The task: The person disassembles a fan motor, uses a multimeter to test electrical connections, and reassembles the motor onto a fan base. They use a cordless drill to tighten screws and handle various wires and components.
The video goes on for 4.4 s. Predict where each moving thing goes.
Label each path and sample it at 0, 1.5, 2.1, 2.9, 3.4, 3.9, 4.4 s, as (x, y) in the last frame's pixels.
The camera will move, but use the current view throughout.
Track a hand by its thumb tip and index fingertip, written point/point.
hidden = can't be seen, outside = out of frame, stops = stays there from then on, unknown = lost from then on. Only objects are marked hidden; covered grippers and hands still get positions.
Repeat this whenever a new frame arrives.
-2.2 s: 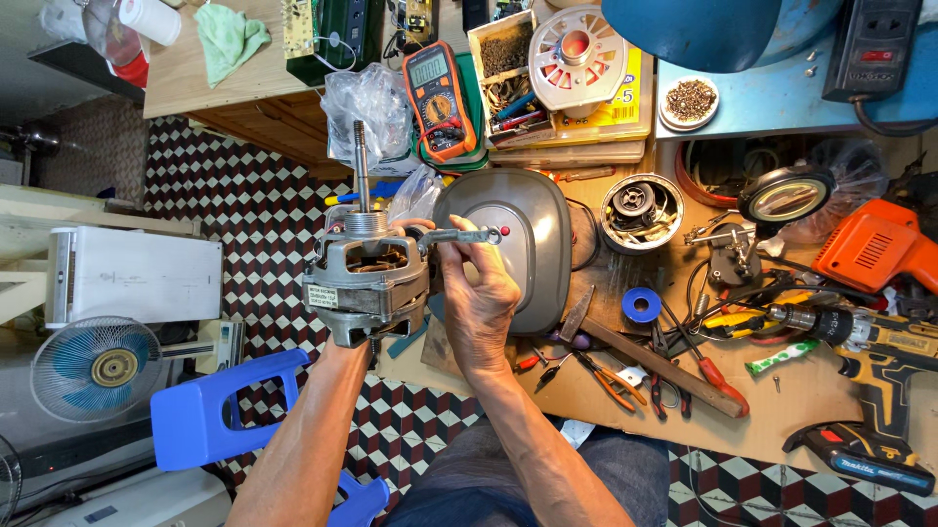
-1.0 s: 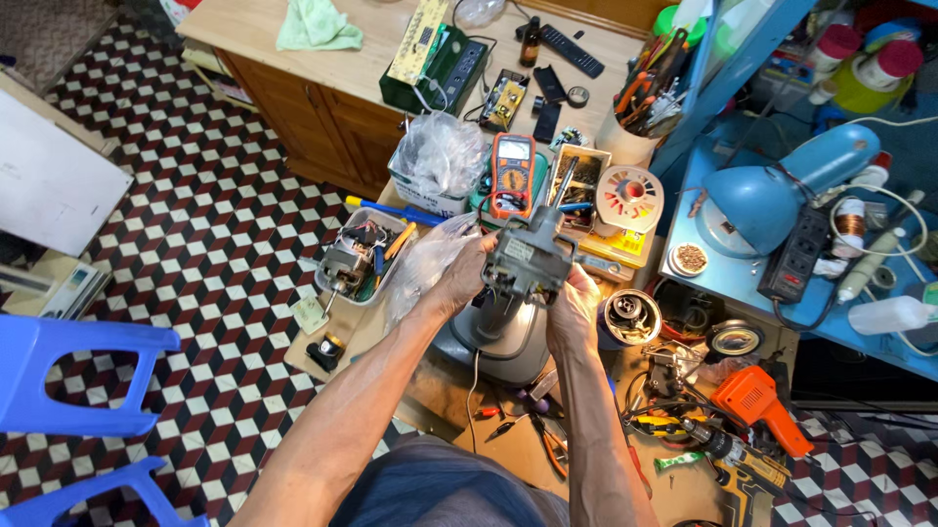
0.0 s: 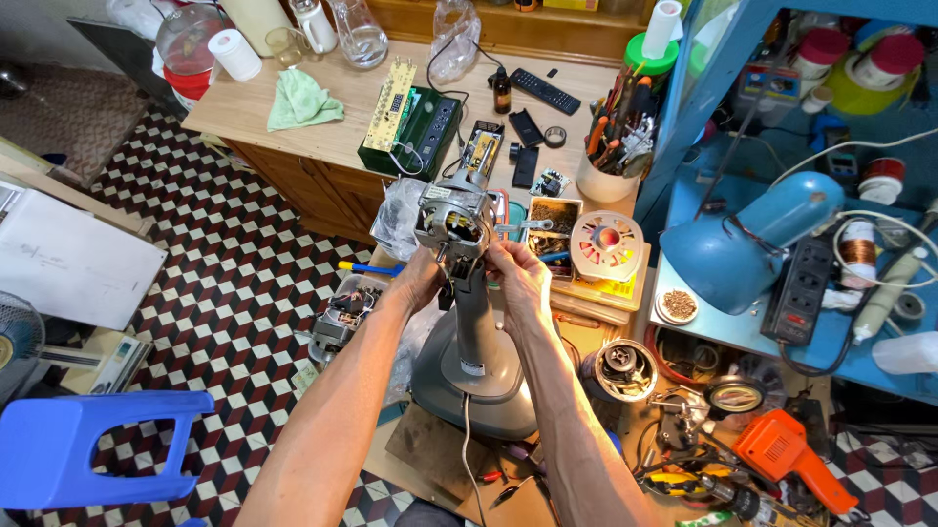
grey metal fan motor: (456, 218) (472, 222) (464, 225) (454, 206) (455, 214) (489, 215) (520, 215)
yellow and black cordless drill: (762, 514) (762, 514) (762, 514) (762, 514) outside outside outside
left hand: (463, 244)/(472, 245) (463, 244)/(473, 237) (463, 247)/(473, 242) (473, 230)/(488, 231) (477, 211)/(498, 238) (610, 225)/(621, 246) (534, 239)/(547, 246)
right hand: (496, 245)/(492, 247) (505, 237)/(498, 255) (500, 256)/(493, 261) (720, 497)/(717, 495) outside outside (705, 506)/(699, 464)

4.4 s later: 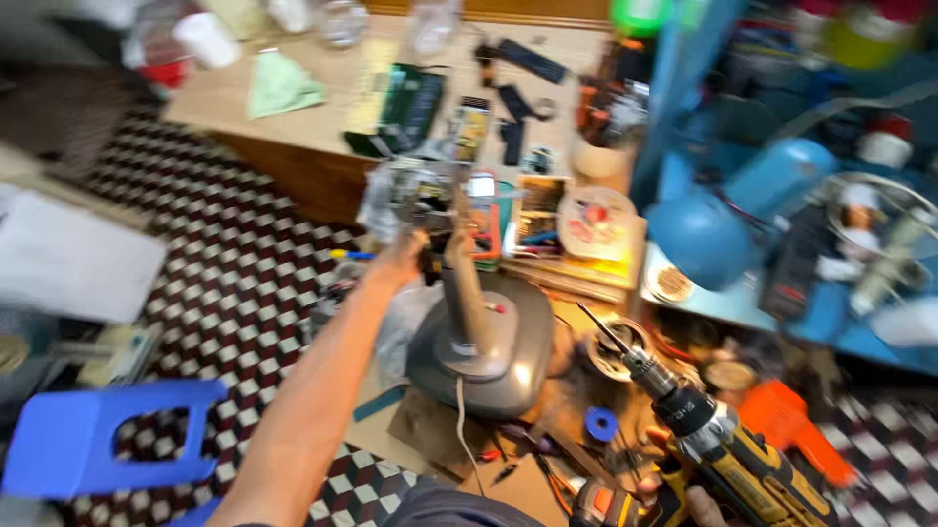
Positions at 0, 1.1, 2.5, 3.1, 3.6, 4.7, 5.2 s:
grey metal fan motor: (418, 198) (328, 211) (322, 212) (326, 212) (318, 214) (325, 214) (334, 217)
yellow and black cordless drill: (725, 468) (511, 294) (498, 276) (496, 273) (490, 263) stops
left hand: (437, 220)/(454, 223) (354, 237)/(367, 234) (342, 236)/(358, 232) (346, 240)/(359, 239) (346, 237)/(364, 236) (352, 239)/(366, 240) (355, 245)/(364, 242)
right hand: (637, 447)/(629, 408) (529, 308)/(509, 293) (514, 289)/(494, 281) (514, 291)/(495, 281) (506, 289)/(497, 269) (503, 288)/(499, 272) (506, 294)/(501, 276)

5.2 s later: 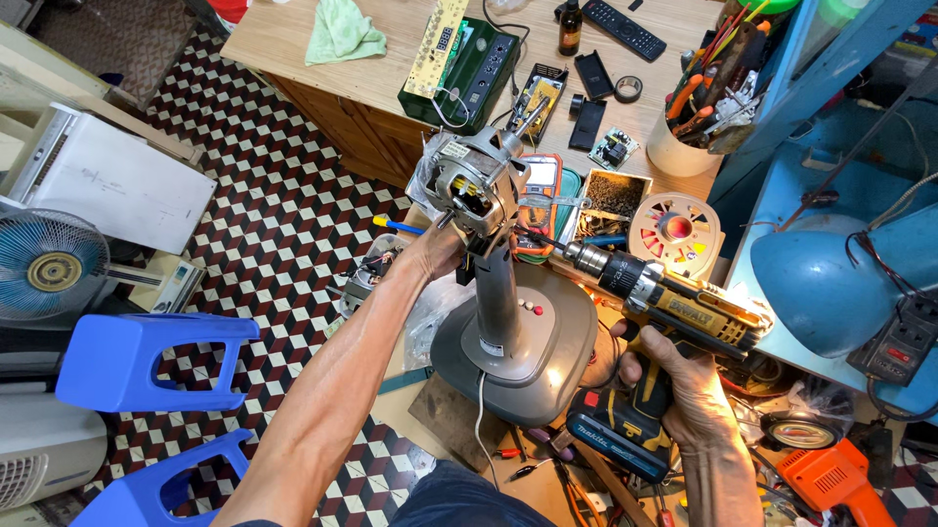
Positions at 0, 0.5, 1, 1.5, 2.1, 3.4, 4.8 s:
grey metal fan motor: (472, 181) (484, 197) (498, 212) (469, 249) (502, 269) (479, 288) (563, 286)
yellow and black cordless drill: (679, 319) (685, 340) outside outside (756, 510) outside outside
left hand: (484, 216)/(491, 215) (492, 232)/(505, 234) (522, 214)/(546, 223) (501, 243)/(521, 241) (489, 244)/(502, 229) (511, 340)/(474, 234) (545, 319)/(559, 332)
right hand: (646, 333)/(642, 308) (649, 347)/(641, 333) outside outside (735, 518)/outside (544, 333)/(562, 289) (641, 325)/(653, 312)

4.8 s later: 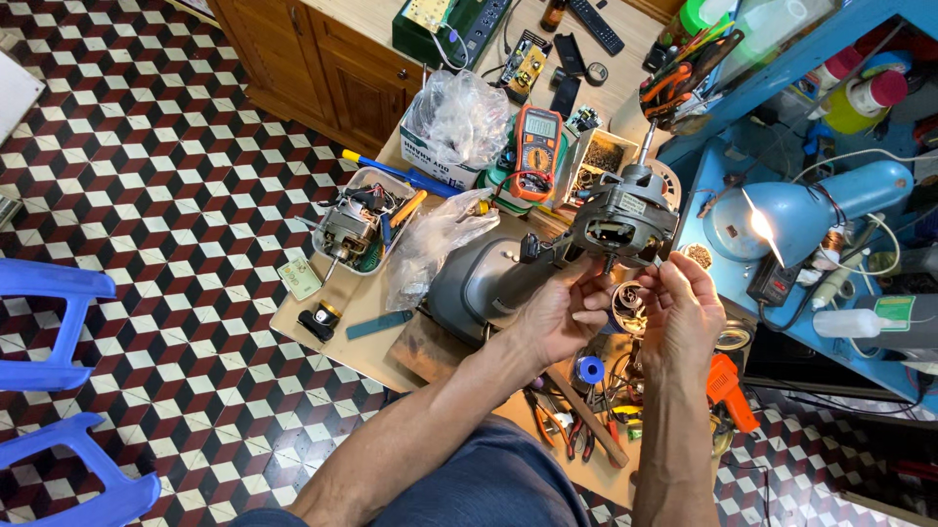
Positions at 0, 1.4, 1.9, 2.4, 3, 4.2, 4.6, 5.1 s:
grey metal fan motor: (626, 224) (642, 238) stops
small black capacitor with wires: (569, 252) (545, 253) (544, 256) (512, 252) (508, 284) (487, 283) (505, 289) (506, 292)
left hand: (586, 256)/(597, 269) (563, 280)/(566, 275) (528, 279)/(531, 232) (527, 266)/(538, 247) (529, 265)/(545, 274) (508, 297)/(520, 280) (507, 294)/(517, 287) (514, 282)/(518, 288)
right hand: (669, 266)/(674, 257) (646, 284)/(640, 284) (597, 297)/(591, 285) (593, 300)/(588, 289) (576, 302)/(573, 288) (554, 295)/(558, 278) (547, 291)/(552, 275) (544, 291)/(547, 273)

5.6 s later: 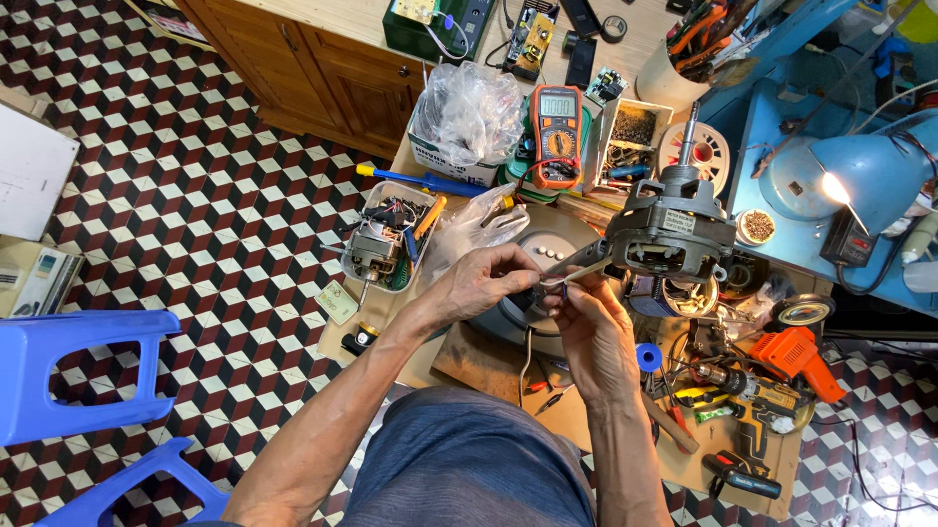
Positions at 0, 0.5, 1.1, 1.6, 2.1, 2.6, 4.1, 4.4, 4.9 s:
small black capacitor with wires: (525, 296) (537, 287) (537, 305) (536, 320) (526, 289) (516, 267) (525, 264) (528, 263) (550, 261)
left hand: (533, 279)/(535, 279) (534, 282)/(539, 261) (545, 282)/(545, 273) (555, 321)/(553, 303) (543, 307)/(557, 262) (535, 292)/(536, 235) (539, 279)/(549, 232) (541, 277)/(551, 235) (523, 265)/(535, 240)
right hand: (577, 290)/(573, 275) (581, 288)/(577, 272) (567, 291)/(574, 270) (578, 289)/(580, 274) (583, 295)/(582, 272) (584, 291)/(580, 276) (597, 290)/(587, 281) (596, 294)/(587, 282) (564, 336)/(546, 311)

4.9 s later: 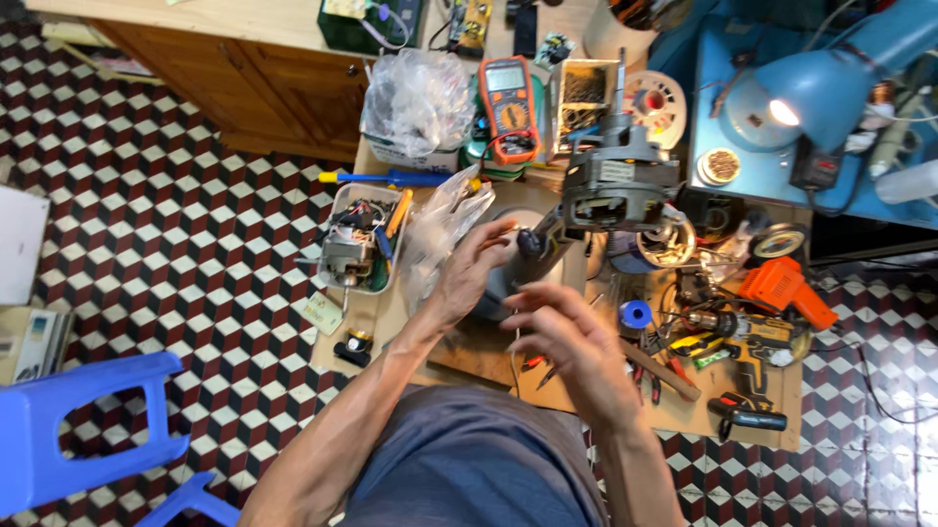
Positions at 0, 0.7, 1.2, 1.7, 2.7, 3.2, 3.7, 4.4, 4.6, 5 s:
small black capacitor with wires: (528, 243) (535, 239) (535, 239) (535, 239) (535, 239) hidden hidden (549, 263) (543, 251) (541, 253)
left hand: (502, 250)/(512, 224) (451, 379)/(460, 374) (432, 362)/(431, 346) (448, 299)/(421, 262) (409, 266)/(406, 254) (569, 286)/(552, 271) (560, 279)/(551, 272) (542, 266)/(547, 274) (539, 263)/(543, 270) (537, 271)/(539, 269)
right hand: (545, 315)/(526, 293) (544, 340)/(531, 345) (520, 362)/(520, 344) (533, 361)/(532, 350) (525, 358)/(520, 349) (565, 398)/(559, 379) (617, 458)/(610, 432) (592, 448)/(585, 422) (570, 410)/(562, 385) (585, 321)/(573, 304)

